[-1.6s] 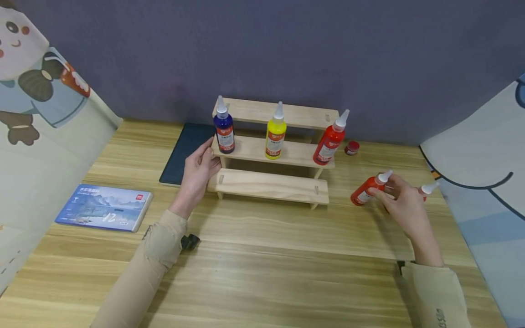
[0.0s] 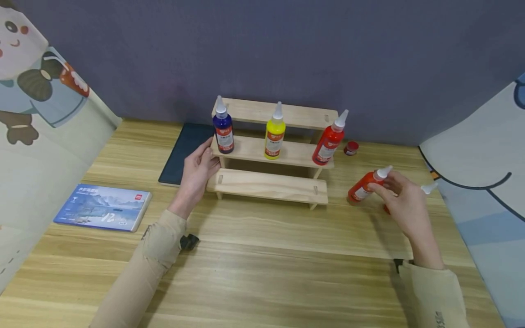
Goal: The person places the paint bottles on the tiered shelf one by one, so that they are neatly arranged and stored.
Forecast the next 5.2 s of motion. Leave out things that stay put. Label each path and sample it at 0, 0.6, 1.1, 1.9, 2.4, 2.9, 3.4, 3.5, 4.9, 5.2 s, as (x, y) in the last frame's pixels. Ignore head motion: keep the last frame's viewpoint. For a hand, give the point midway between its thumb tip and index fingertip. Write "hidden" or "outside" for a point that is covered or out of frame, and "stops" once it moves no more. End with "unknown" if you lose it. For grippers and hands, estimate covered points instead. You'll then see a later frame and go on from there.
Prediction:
orange-red paint bottle with white nozzle: (367, 186) (360, 183) (349, 180) (327, 180) (322, 181) stops
right hand: (376, 181) (368, 178) (357, 174) (336, 173) (328, 174) (329, 176) (331, 174) (332, 172) (405, 168) (424, 169)

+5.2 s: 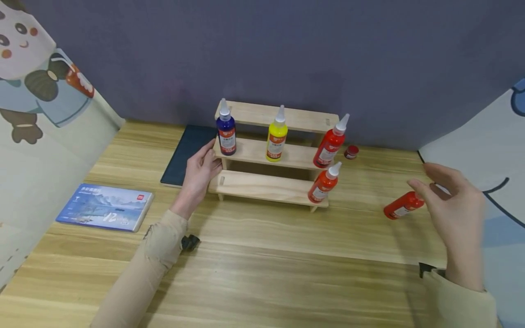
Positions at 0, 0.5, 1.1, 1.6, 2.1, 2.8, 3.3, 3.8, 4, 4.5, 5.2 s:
orange-red paint bottle with white nozzle: (405, 204) (405, 204) (405, 204) (405, 204) (405, 203) (405, 203) (405, 203) (407, 202) (409, 199) (406, 197) (389, 200)
right hand: (424, 172) (441, 178) (430, 185) (419, 194) (416, 198) (417, 201) (416, 201) (418, 200) (420, 198) (420, 192) (400, 194)

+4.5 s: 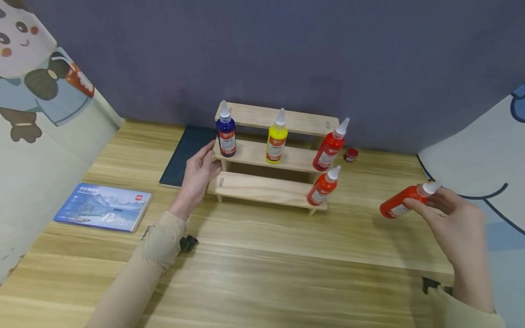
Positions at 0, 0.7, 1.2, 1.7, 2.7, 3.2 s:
orange-red paint bottle with white nozzle: (405, 201) (387, 204) (367, 206) (335, 203) (283, 190) (274, 181)
right hand: (419, 197) (399, 198) (376, 201) (340, 200) (283, 185) (273, 177)

